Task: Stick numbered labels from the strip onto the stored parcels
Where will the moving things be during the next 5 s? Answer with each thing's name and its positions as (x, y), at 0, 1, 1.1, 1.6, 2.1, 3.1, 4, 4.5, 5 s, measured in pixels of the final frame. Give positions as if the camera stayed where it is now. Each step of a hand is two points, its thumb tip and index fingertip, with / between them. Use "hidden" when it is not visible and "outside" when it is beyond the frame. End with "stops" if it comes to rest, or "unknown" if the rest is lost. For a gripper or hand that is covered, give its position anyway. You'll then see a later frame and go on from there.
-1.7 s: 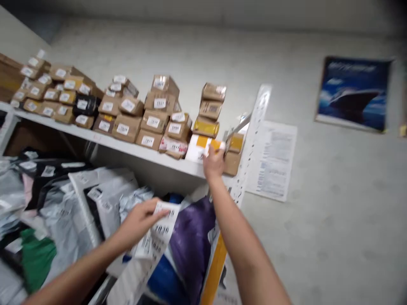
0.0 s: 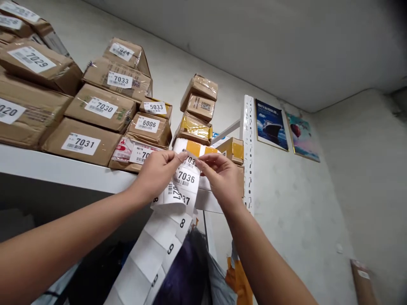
strip of numbered labels: (177, 195) (168, 224) (174, 224) (174, 214) (184, 213) (200, 213) (200, 198) (227, 291) (224, 281)
label 7035: (189, 160) (198, 130) stops
label 7036: (186, 179) (184, 162) (187, 159) (185, 144) (201, 108) stops
label 7037: (183, 200) (179, 181) (184, 178) (184, 161) (190, 148) (201, 140) (202, 86) (208, 86) (208, 86)
label 7038: hidden (175, 206) (180, 203) (180, 183) (192, 169) (201, 152) (206, 156) (228, 218) (236, 194)
label 7039: hidden (168, 237) (173, 234) (176, 209) (190, 191) (200, 169) (207, 176) (227, 245) (234, 214)
left hand: (192, 157)/(183, 171) (188, 155)/(187, 160) (191, 153)/(187, 160) (194, 143)/(188, 153) (194, 155)/(179, 168) (203, 139)/(198, 150) (203, 169)/(194, 185) (229, 217)/(227, 218) (234, 223)/(222, 228)
right hand: (197, 160)/(200, 160) (187, 152)/(188, 150) (189, 154)/(193, 152) (193, 137)/(196, 139) (206, 107)/(204, 102) (206, 135)/(209, 136) (210, 88)/(209, 86) (232, 215)/(234, 209) (242, 190)/(243, 191)

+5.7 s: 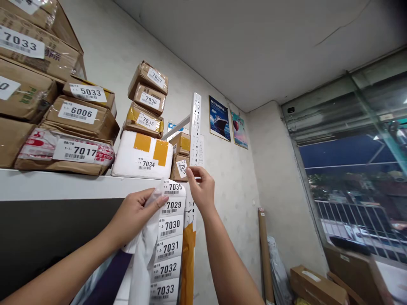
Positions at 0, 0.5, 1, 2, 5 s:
strip of numbered labels: (167, 237) (171, 232) (170, 227) (148, 223) hidden
label 7039: (174, 188) (179, 185) (177, 176) (188, 142) (186, 145)
left hand: (169, 199)/(166, 207) (176, 186)/(165, 198) (177, 179)/(169, 189) (158, 199)/(156, 196) outside
right hand: (185, 172)/(183, 172) (180, 189)/(183, 185) (176, 184)/(180, 178) (188, 141)/(192, 140) unknown

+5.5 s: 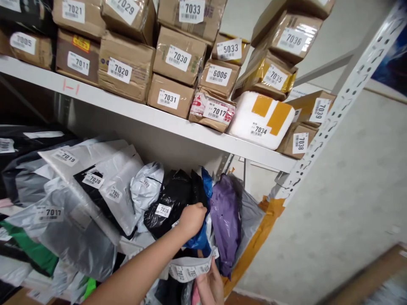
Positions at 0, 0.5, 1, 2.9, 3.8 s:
strip of numbered labels: (189, 269) (187, 270) (196, 257) (174, 255) (203, 253)
black plastic parcel: (170, 203) (175, 212) (174, 210) (177, 218) (177, 218)
blue plastic parcel: (203, 212) (211, 204) stops
left hand: (202, 212)/(204, 216) (173, 187)/(170, 186) (173, 188)/(168, 191) (187, 211)/(191, 213) (206, 199)/(202, 196)
right hand: (214, 255)/(206, 248) (216, 247)/(206, 237) (229, 249)/(215, 234) (189, 217)/(187, 226) (218, 211)/(218, 213)

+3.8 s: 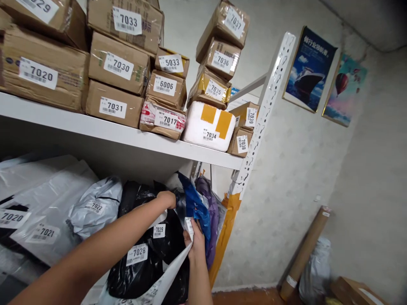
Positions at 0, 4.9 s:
strip of numbered labels: (175, 267) (166, 262)
left hand: (178, 207)/(174, 205) (178, 216)/(177, 216)
right hand: (188, 217)/(189, 219) (176, 223)/(174, 228)

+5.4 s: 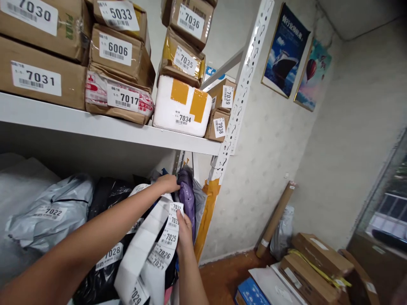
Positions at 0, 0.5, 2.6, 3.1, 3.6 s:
strip of numbered labels: (162, 241) (169, 236) (173, 235) (164, 229) (174, 237)
blue plastic parcel: (163, 201) (157, 198) (157, 191) stops
purple plastic parcel: (187, 195) (187, 195) (181, 190) (174, 191) (177, 195)
left hand: (180, 188)/(173, 187) (160, 208)/(159, 204) unknown
right hand: (178, 213)/(173, 212) (176, 219)/(180, 215) (172, 227)/(175, 226) (163, 228)/(169, 225) (178, 224)/(174, 225)

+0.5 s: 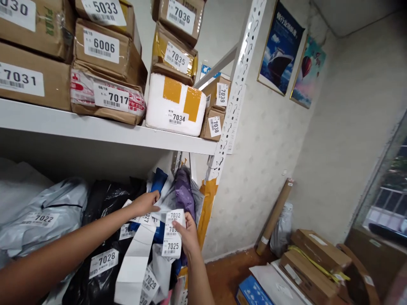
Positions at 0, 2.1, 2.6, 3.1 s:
strip of numbered labels: (167, 237) (171, 236) (162, 230) (172, 238)
purple plastic parcel: (184, 193) (162, 204) (160, 198) (165, 204)
right hand: (174, 220)/(178, 215) (171, 228)/(174, 227) (161, 229)/(167, 226) (176, 224)/(172, 226)

